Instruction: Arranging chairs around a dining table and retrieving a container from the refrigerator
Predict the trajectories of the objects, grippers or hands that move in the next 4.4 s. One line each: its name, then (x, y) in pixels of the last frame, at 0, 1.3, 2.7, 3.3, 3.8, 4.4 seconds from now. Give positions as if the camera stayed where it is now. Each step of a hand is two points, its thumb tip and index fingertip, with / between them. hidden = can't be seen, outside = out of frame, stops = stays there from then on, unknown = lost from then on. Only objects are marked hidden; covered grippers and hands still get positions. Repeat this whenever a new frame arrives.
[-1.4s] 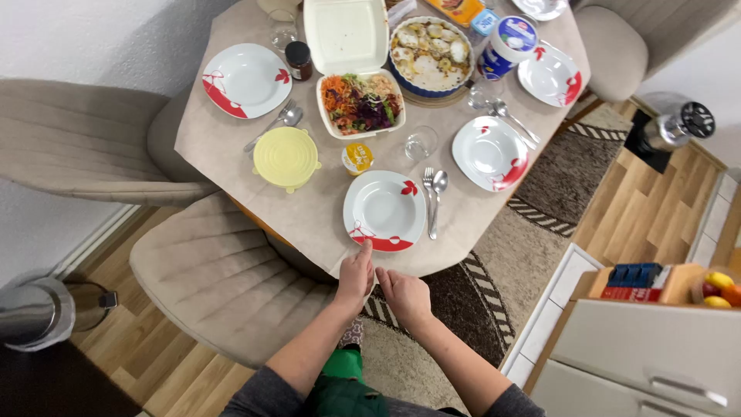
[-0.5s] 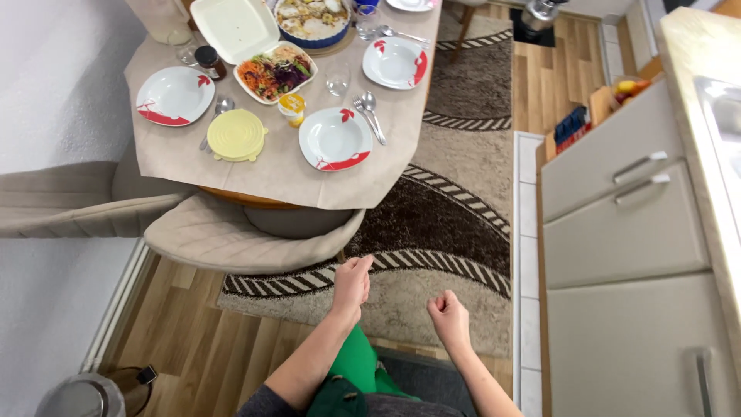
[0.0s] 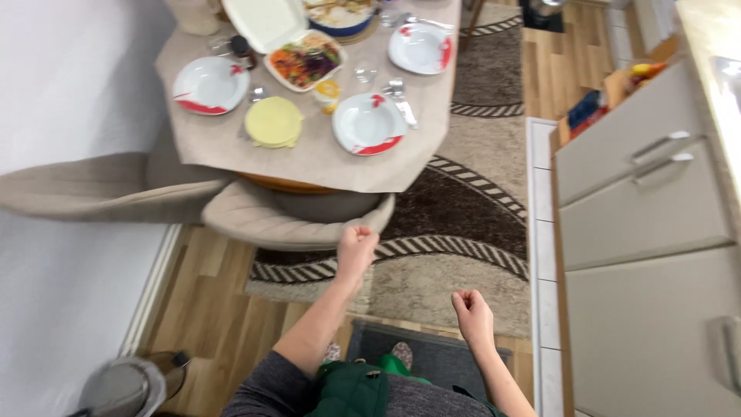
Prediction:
beige upholstered chair: (295, 218) (331, 222) (441, 295) (426, 263) stops
beige upholstered chair: (116, 189) (116, 189) (116, 189) (116, 189) (116, 176) (124, 205)
left hand: (375, 236)/(369, 235) (263, 232)/(265, 239) (349, 301)/(342, 303) (83, 229)/(91, 235) (72, 195)/(70, 213) (73, 243)/(81, 247)
right hand: (455, 297)/(456, 300) (388, 222)/(396, 234) (549, 318)/(563, 341) (220, 248)/(216, 223) (155, 211)/(143, 185) (149, 238)/(150, 232)

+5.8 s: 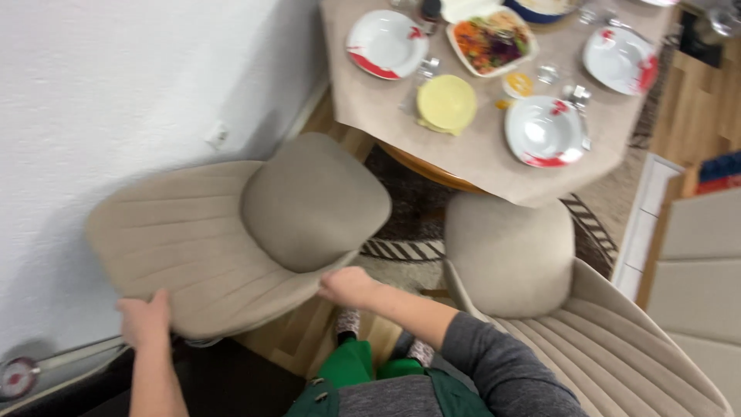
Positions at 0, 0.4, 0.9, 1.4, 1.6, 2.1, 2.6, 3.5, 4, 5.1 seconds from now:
beige upholstered chair: (544, 301) (544, 301) (537, 316) (546, 326) (548, 326) (550, 315) (559, 324) (556, 345) (556, 360) (377, 279)
beige upholstered chair: (243, 232) (248, 203) stops
left hand: (163, 293)/(131, 307) (225, 292)/(186, 295) (466, 343)/(457, 340) (532, 387)/(507, 381) (548, 405)/(518, 395) (556, 403)/(524, 388) (571, 414)/(529, 396) outside outside outside/(723, 330)
right hand: (317, 292)/(331, 289) (501, 301)/(502, 299) (688, 367)/(701, 367) (697, 384)/(711, 382) (700, 382)/(709, 379) (697, 370)/(703, 369) (714, 388)/(712, 383) outside outside outside

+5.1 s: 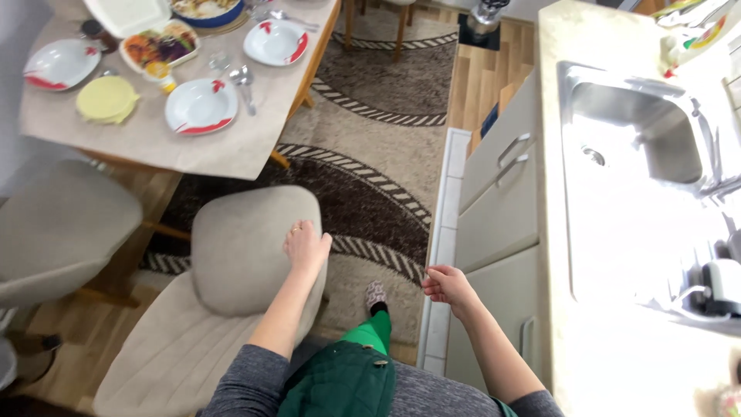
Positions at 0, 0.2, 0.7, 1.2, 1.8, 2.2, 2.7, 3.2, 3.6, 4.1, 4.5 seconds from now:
left hand: (325, 236)/(310, 225) (347, 197)/(332, 188) (327, 141)/(311, 139) (310, 135)/(293, 135) (384, 35)/(369, 37) (397, 4)/(381, 9) outside outside outside outside outside
right hand: (428, 272)/(427, 271) (437, 232)/(435, 233) (406, 160)/(404, 166) (386, 129)/(384, 135) (446, 39)/(442, 47) (449, 31)/(445, 38) outside/(451, 1) outside outside outside outside

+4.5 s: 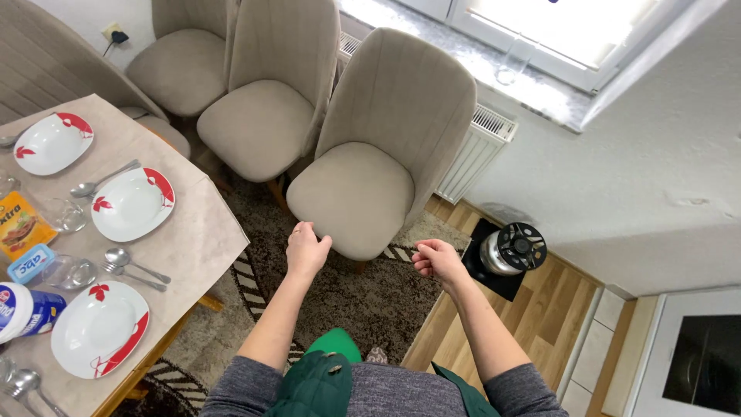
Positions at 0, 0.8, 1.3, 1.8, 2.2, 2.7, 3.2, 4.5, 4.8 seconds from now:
beige upholstered chair: (376, 151) (376, 151) (376, 151) (385, 134) (382, 128) (365, 135) (334, 157) (265, 252) (269, 257)
left hand: (326, 239)/(310, 227) (336, 156)/(323, 153) (294, 160)/(277, 164) (339, 174)/(324, 179) (420, 148)/(407, 145) (439, 156)/(410, 147) (389, 180)/(374, 164) (228, 333)/(200, 328) (242, 332)/(214, 323)
right hand: (419, 247)/(417, 245) (433, 140)/(432, 142) (476, 90)/(486, 84) (456, 87)/(469, 85) (462, 86)/(470, 93) (419, 121)/(418, 109) (340, 108)/(337, 84) (311, 151)/(313, 168) (317, 150)/(320, 168)

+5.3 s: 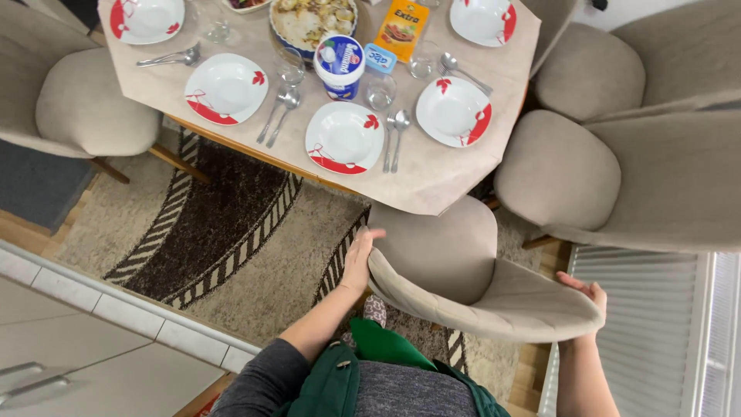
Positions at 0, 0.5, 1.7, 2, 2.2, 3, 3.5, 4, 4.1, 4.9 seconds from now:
beige upholstered chair: (457, 278) (451, 274) (234, 255) (197, 235) (192, 215) (187, 204) (188, 201) (186, 206) (188, 208) (163, 212)
left hand: (366, 234)/(386, 236) (360, 221)/(368, 247) (117, 210)/(131, 236) (67, 184)/(81, 208) (59, 159)/(72, 183) (74, 130)/(75, 156) (98, 138)/(92, 163) (82, 143)/(95, 143) (78, 155)/(85, 152) (45, 186)/(66, 184)
right hand: (595, 284)/(562, 276) (587, 271)/(565, 292) (342, 239)/(323, 269) (303, 211)/(274, 238) (293, 189)/(271, 217) (283, 190)/(265, 219) (263, 187)/(248, 218) (248, 200)/(247, 213) (252, 211)/(263, 220) (204, 246)/(231, 243)

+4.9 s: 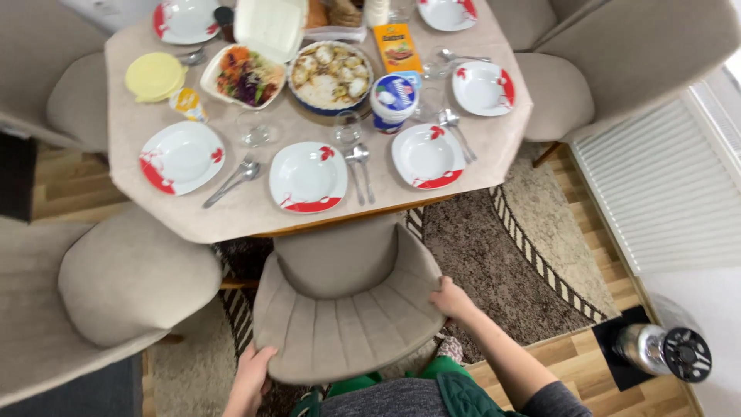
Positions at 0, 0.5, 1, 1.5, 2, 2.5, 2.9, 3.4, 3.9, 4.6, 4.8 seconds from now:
beige upholstered chair: (342, 307) (341, 304) (345, 289) (345, 289) (345, 289) hidden hidden hidden hidden hidden hidden
left hand: (273, 345)/(269, 337) (272, 341)/(254, 356) (432, 281)/(408, 268) (534, 259)/(507, 244) (619, 199)/(594, 188) (648, 121)/(623, 116) (652, 100)/(629, 98) (686, 63)/(660, 65) (711, 61)/(683, 65) (686, 48)/(663, 54) (678, 46)/(653, 53)
right hand: (434, 297)/(439, 284) (440, 291)/(446, 294) (550, 298)/(541, 294) (637, 302)/(627, 300) (666, 262)/(656, 263) (678, 190)/(669, 195) (692, 166)/(682, 172) (711, 115)/(700, 119) outside outside outside

